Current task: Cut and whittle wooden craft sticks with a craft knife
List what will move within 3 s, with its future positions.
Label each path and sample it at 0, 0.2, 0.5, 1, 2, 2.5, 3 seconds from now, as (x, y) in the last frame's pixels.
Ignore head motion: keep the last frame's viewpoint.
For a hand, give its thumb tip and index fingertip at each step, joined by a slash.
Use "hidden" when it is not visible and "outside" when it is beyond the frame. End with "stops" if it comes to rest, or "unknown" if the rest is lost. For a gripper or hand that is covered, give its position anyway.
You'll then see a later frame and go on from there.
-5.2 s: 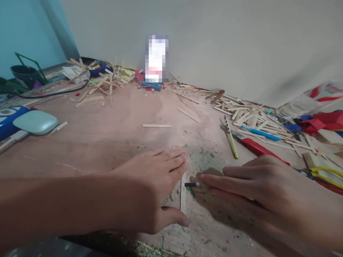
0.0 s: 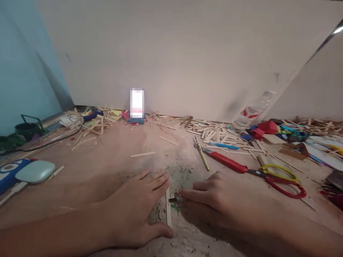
wooden craft stick: (168, 206) (170, 205) (170, 208) (173, 209) (172, 194) stops
craft knife: (181, 200) (181, 196) (183, 200) (185, 196) (184, 192) (182, 192) (179, 192)
left hand: (178, 236)/(170, 181) (179, 234)/(171, 181) (179, 235)/(171, 181) (156, 190)/(167, 196) (158, 188)/(162, 200) (155, 188)/(159, 202) (155, 188)/(161, 198)
right hand: (188, 204)/(189, 204) (188, 203)/(189, 206) (191, 203)/(175, 196) (190, 197)/(177, 196) (190, 193)/(185, 201) (185, 194)/(183, 202) (184, 194)/(176, 195)

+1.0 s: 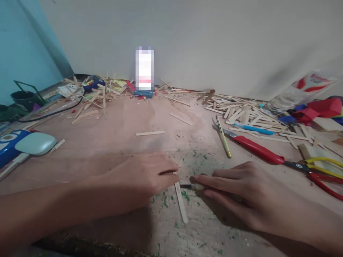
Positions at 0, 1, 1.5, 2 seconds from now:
wooden craft stick: (181, 198) (181, 182) stops
craft knife: (196, 186) (196, 183) (194, 182) (190, 181)
left hand: (162, 176)/(175, 183) (165, 174)/(169, 186) (161, 174)/(165, 187) (162, 174)/(167, 184)
right hand: (204, 190)/(186, 184) (204, 185)/(196, 191) (198, 185)/(193, 192) (196, 185)/(185, 184)

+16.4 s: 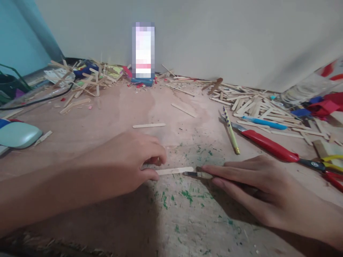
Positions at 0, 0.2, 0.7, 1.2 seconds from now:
craft knife: hidden (201, 175) (197, 174) (194, 173)
left hand: (154, 169)/(157, 172) (158, 165)/(159, 178) (160, 162)/(155, 180) (159, 162)/(156, 181)

